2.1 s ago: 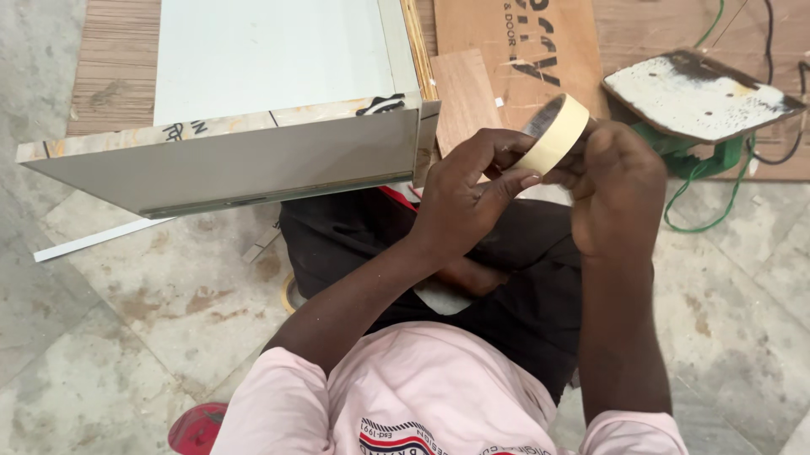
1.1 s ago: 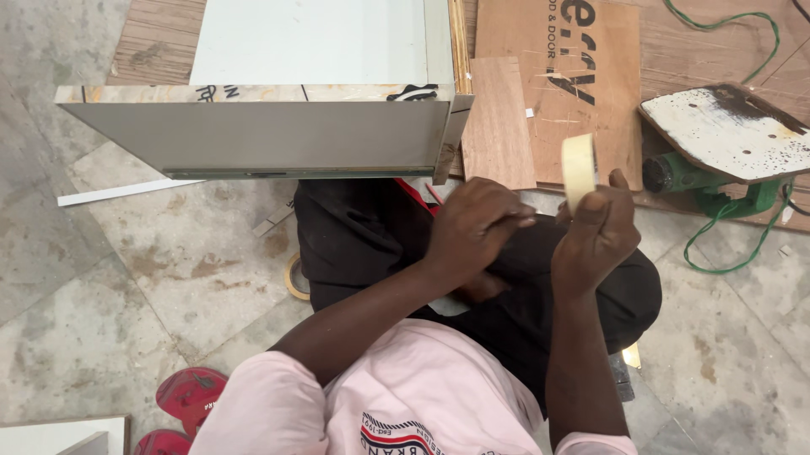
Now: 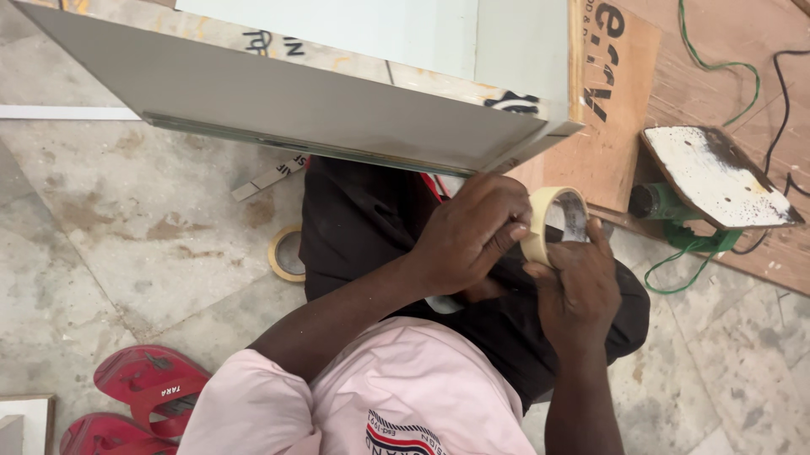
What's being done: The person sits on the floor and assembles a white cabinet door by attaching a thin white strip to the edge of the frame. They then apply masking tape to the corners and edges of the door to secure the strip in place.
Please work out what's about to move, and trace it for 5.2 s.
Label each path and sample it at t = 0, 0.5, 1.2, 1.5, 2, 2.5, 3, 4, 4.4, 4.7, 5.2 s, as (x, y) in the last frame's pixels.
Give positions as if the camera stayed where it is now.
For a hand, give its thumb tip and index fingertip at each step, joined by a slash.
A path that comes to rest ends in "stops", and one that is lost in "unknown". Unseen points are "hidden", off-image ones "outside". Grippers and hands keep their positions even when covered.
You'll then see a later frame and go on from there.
cream masking tape roll: (556, 225) (554, 227) (563, 210) (556, 214) (590, 234) (573, 211) (582, 205) (585, 217) (588, 215) (583, 210) (590, 210)
left hand: (529, 229)/(520, 216) (524, 228)/(514, 198) (538, 193)/(524, 190) (532, 188)/(528, 180) (546, 185)/(541, 167) (563, 126)/(563, 110) (564, 121)/(563, 106) (571, 111)/(575, 111) (549, 122)/(593, 103) (535, 161)/(588, 99) (547, 157)/(585, 102)
right hand: (519, 259)/(539, 253) (511, 256)/(539, 242) (530, 222)/(588, 165) (526, 223)/(574, 175) (558, 223)/(588, 190) (535, 197)/(577, 168) (530, 198)/(566, 172) (532, 208)/(565, 178) (535, 197)/(592, 163) (541, 188)/(581, 164) (570, 190)/(592, 162)

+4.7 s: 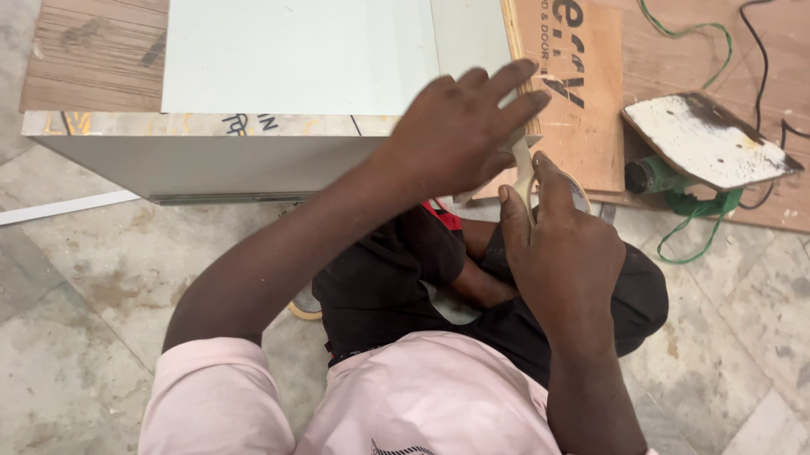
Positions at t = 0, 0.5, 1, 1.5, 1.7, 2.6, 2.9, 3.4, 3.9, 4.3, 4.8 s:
cream masking tape roll: (551, 206) (560, 203) (574, 164) (568, 133) (564, 128) (572, 151) (571, 153) (572, 152) (570, 151) (568, 135) (555, 123)
left hand: (502, 161)/(538, 95) (512, 155)/(537, 98) (518, 153)/(537, 98) (517, 160)/(537, 107) (517, 159)/(538, 107) (514, 156)/(537, 141) (508, 154)/(534, 143) (511, 154)/(535, 144) (509, 168)/(541, 144) (516, 172)/(539, 148) (518, 163)/(537, 136)
right hand: (506, 192)/(541, 161) (537, 187)/(554, 156) (540, 149)/(558, 144) (541, 144)/(551, 135) (540, 143)/(549, 134) (545, 163)/(558, 154) (545, 165)/(558, 155) (545, 166)/(556, 157) (551, 160)/(559, 148) (544, 154)/(556, 143) (537, 139)/(553, 130)

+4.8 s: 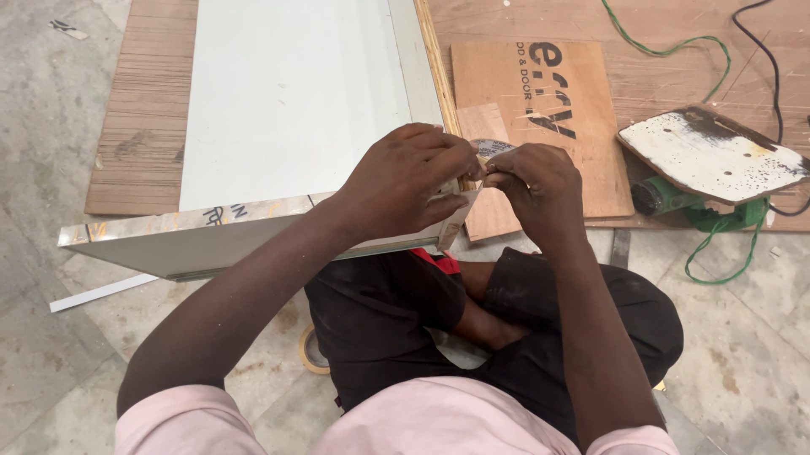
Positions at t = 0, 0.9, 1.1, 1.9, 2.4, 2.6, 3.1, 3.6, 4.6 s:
cream masking tape roll: (495, 159) (498, 148) (498, 148) (496, 147) (495, 175) (493, 177) (480, 191) (493, 183) (486, 182)
left hand: (462, 202)/(470, 176) (450, 199)/(481, 188) (450, 189)/(456, 190) (439, 201)/(460, 176) (437, 204)/(463, 180) (439, 210)/(470, 182) (420, 162)/(416, 114) (434, 198)/(427, 185) (441, 198)/(437, 182)
right hand: (482, 176)/(494, 166) (480, 159)/(495, 141) (476, 152)/(492, 127) (476, 160)/(472, 147) (473, 163)/(463, 155) (480, 140)/(477, 136) (484, 205)/(500, 167) (478, 196)/(509, 175) (469, 194)/(502, 170)

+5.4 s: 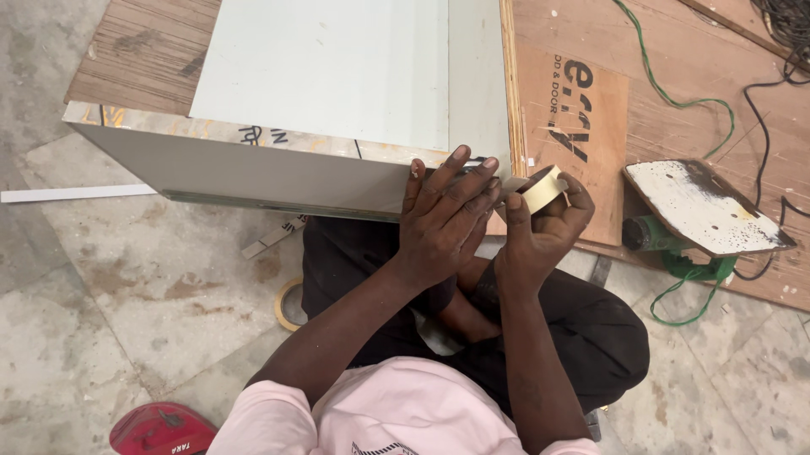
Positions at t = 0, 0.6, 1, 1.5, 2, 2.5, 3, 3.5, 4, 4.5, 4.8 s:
cream masking tape roll: (534, 193) (541, 188) (535, 188) (542, 190) (495, 269) (484, 281) (494, 265) (493, 255) (494, 252) (508, 249) (527, 226)
left hand: (491, 202)/(497, 185) (491, 208)/(495, 182) (511, 222)/(506, 162) (511, 233)/(510, 142) (453, 260)/(447, 272) (473, 266)/(472, 254) (448, 218)/(465, 219) (447, 217)/(473, 221) (448, 219)/(471, 220) (449, 231)/(462, 228) (485, 240)/(468, 188)
right hand: (513, 195)/(563, 177) (526, 196)/(573, 170) (528, 209)/(569, 167) (546, 203)/(577, 167) (508, 260)/(502, 247) (482, 280)/(482, 259) (484, 268)/(494, 242) (483, 259)/(495, 233) (484, 259)/(496, 231) (497, 250)/(514, 225) (515, 236)/(543, 210)

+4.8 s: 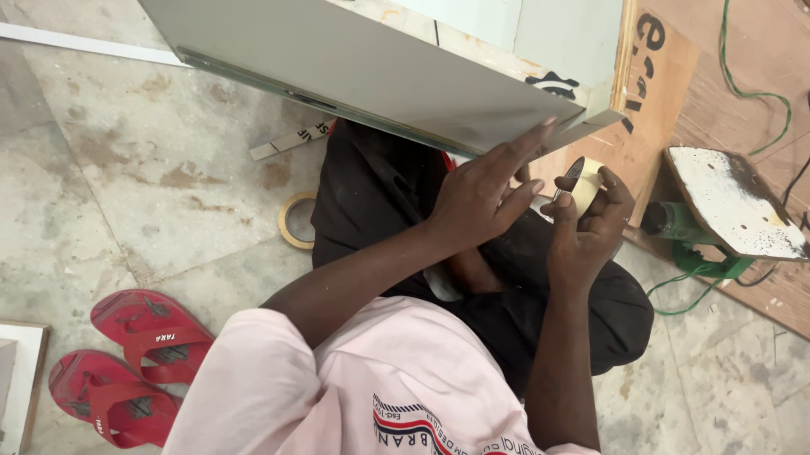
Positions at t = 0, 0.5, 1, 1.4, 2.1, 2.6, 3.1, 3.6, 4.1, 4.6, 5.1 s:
cream masking tape roll: (578, 187) (576, 194) (572, 197) (571, 203) (538, 213) (533, 213) stops
left hand: (536, 189)/(542, 125) (513, 181)/(540, 140) (488, 186)/(506, 151) (487, 197)/(492, 162) (584, 144)/(619, 84) (584, 145)/(609, 66) (580, 144)/(602, 66) (570, 144)/(596, 74) (566, 137)/(595, 57) (575, 158)/(593, 81) (577, 166)/(591, 94)
right hand: (563, 194)/(601, 173) (561, 197)/(597, 176) (558, 201)/(592, 179) (559, 205)/(591, 186) (528, 214)/(553, 197) (523, 215)/(544, 197) stops

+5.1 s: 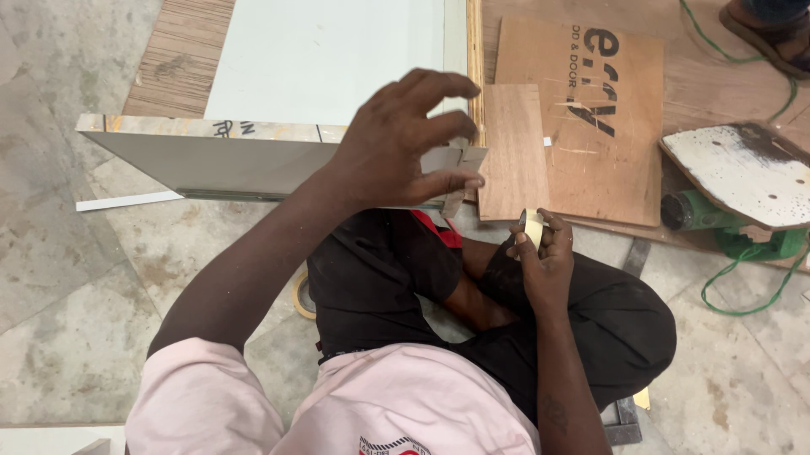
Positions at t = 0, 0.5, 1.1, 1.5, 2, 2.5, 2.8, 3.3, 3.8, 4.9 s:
cream masking tape roll: (532, 229) (545, 233) (546, 260) (552, 264) (526, 263) (490, 239) (490, 233) (532, 233) (521, 253) (507, 248)
left hand: (479, 190)/(468, 130) (446, 190)/(428, 194) (502, 258)/(498, 261) (522, 252)/(497, 268) (510, 266)/(504, 225) (471, 231)/(471, 215) (473, 228)/(464, 216) (449, 194)/(435, 180) (465, 187)/(455, 175) (466, 176)/(454, 169)
right hand: (522, 234)/(540, 210) (535, 241)/(557, 213) (526, 271)/(553, 236) (535, 271)/(560, 237) (504, 279)/(515, 239) (475, 263)/(483, 202) (476, 255)/(490, 195) (505, 237)/(523, 201) (504, 239)/(514, 234) (486, 234)/(501, 233)

